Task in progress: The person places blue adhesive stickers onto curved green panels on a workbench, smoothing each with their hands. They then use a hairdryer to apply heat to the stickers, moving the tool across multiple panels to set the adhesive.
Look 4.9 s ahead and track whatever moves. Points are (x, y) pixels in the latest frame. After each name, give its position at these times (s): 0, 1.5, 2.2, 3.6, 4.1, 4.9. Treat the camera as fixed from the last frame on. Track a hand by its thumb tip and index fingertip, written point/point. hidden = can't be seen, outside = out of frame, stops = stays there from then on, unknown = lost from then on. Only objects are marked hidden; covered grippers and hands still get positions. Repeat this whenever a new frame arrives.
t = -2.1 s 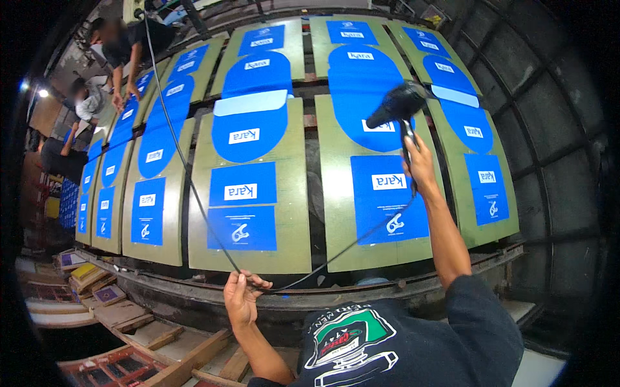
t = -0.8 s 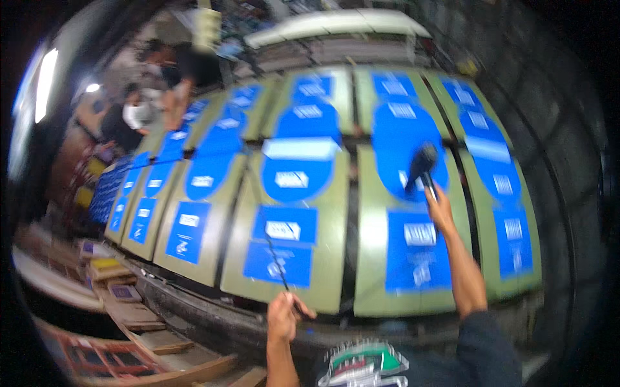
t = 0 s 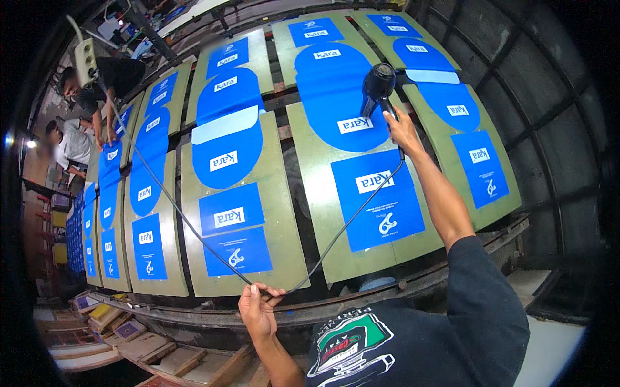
black hair dryer: (379, 86) (352, 91) (358, 91) (387, 95) (394, 100) (393, 147)
black power cord: (250, 283) (247, 290) (245, 286) (255, 280) (262, 278) (264, 286)
left hand: (250, 286)/(262, 287) (246, 292)/(257, 293) (245, 289)/(256, 290) (253, 282)/(264, 283) (264, 281)/(273, 281) (266, 291)/(274, 291)
right hand: (383, 115)/(387, 110) (361, 119)/(365, 114) (367, 121)/(371, 116) (394, 124)/(398, 117) (403, 123)/(403, 116) (404, 188)/(405, 173)

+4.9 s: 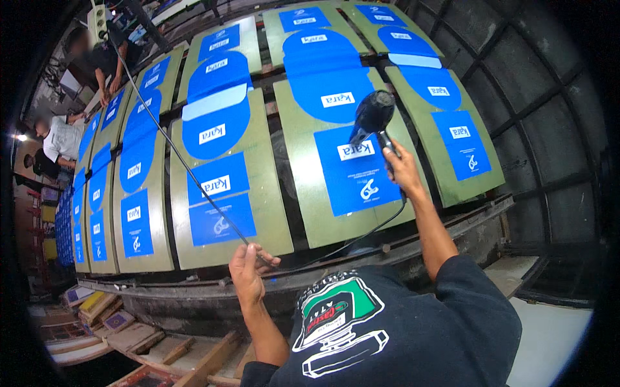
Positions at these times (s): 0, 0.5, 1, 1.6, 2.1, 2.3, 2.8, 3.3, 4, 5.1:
black hair dryer: (374, 115) (352, 128) (396, 132) (376, 117) (359, 140) (357, 119) (357, 127) (364, 123) (371, 127) (385, 136)
black power cord: (248, 244) (243, 250) (240, 243) (238, 251) (240, 255) (242, 253) (244, 249) (250, 246) (243, 243) (250, 240)
right hand: (384, 152)/(386, 141) (366, 167)/(367, 153) (401, 170)/(403, 158) (385, 153)/(385, 143) (373, 173)/(375, 158) (370, 159)/(372, 146) (370, 165)/(374, 151) (376, 161)/(377, 147) (383, 166)/(385, 152) (396, 173)/(396, 159)

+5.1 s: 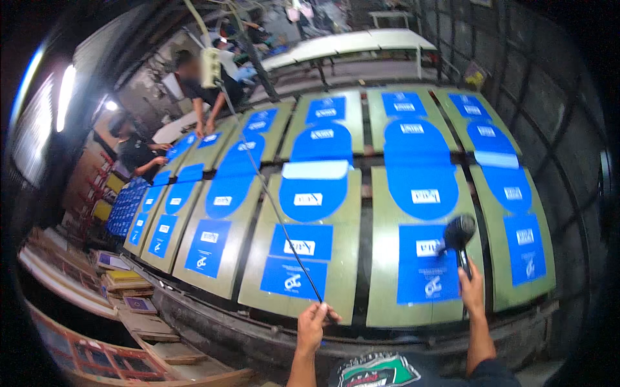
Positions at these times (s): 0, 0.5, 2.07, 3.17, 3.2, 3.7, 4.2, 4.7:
black hair dryer: (458, 235) (462, 234) (478, 254) (473, 253) (469, 252) (443, 254) (451, 265) (457, 267)
black power cord: (321, 302) (323, 305) (309, 312) (342, 301) (334, 303) (309, 308) (315, 307) (313, 318)
left hand: (325, 305)/(331, 311) (326, 307)/(333, 312) (310, 313)/(318, 318) (347, 305)/(356, 302) (340, 306)/(349, 303) (311, 310)/(320, 308) (314, 310)/(322, 308) (314, 320)/(322, 319)
right hand: (460, 270)/(463, 257) (462, 269)/(468, 256) (474, 292)/(480, 281) (470, 285)/(477, 275) (466, 287)/(474, 275) (443, 295)/(450, 280) (448, 305)/(457, 290) (455, 307)/(461, 292)

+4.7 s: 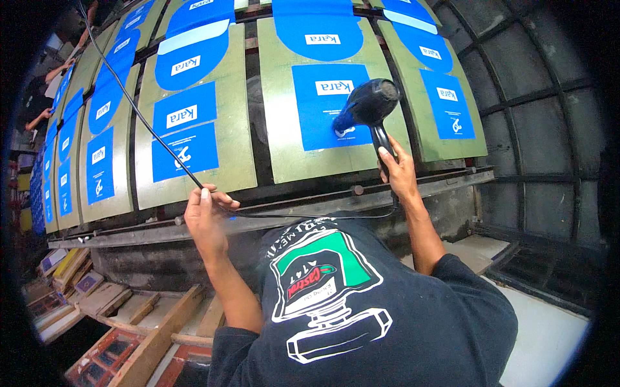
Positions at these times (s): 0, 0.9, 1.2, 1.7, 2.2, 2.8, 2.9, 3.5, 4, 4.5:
black hair dryer: (371, 104) (371, 121) (386, 120) (249, 75) (172, 36) (168, 45) (166, 48) (199, 33) (192, 27) (173, 40)
black power cord: (202, 189) (246, 193) (176, 183) (105, 229) (91, 226) (93, 222) (91, 223) (96, 216) (97, 219) (98, 223)
left hand: (204, 190)/(214, 187) (250, 192)/(260, 192) (169, 189)/(182, 179) (105, 231)/(111, 230) (92, 228)/(96, 228) (93, 225)/(98, 225) (92, 225)/(97, 225) (96, 219)/(102, 219) (98, 223)/(103, 223) (98, 226)/(103, 225)
right hand: (378, 150)/(381, 135) (386, 169)/(386, 151) (389, 164)/(394, 150) (254, 111)/(258, 110) (173, 60)/(183, 52) (173, 67)/(182, 58) (173, 69)/(183, 60) (199, 59)/(213, 50) (192, 49)/(201, 45) (175, 62)/(184, 56)

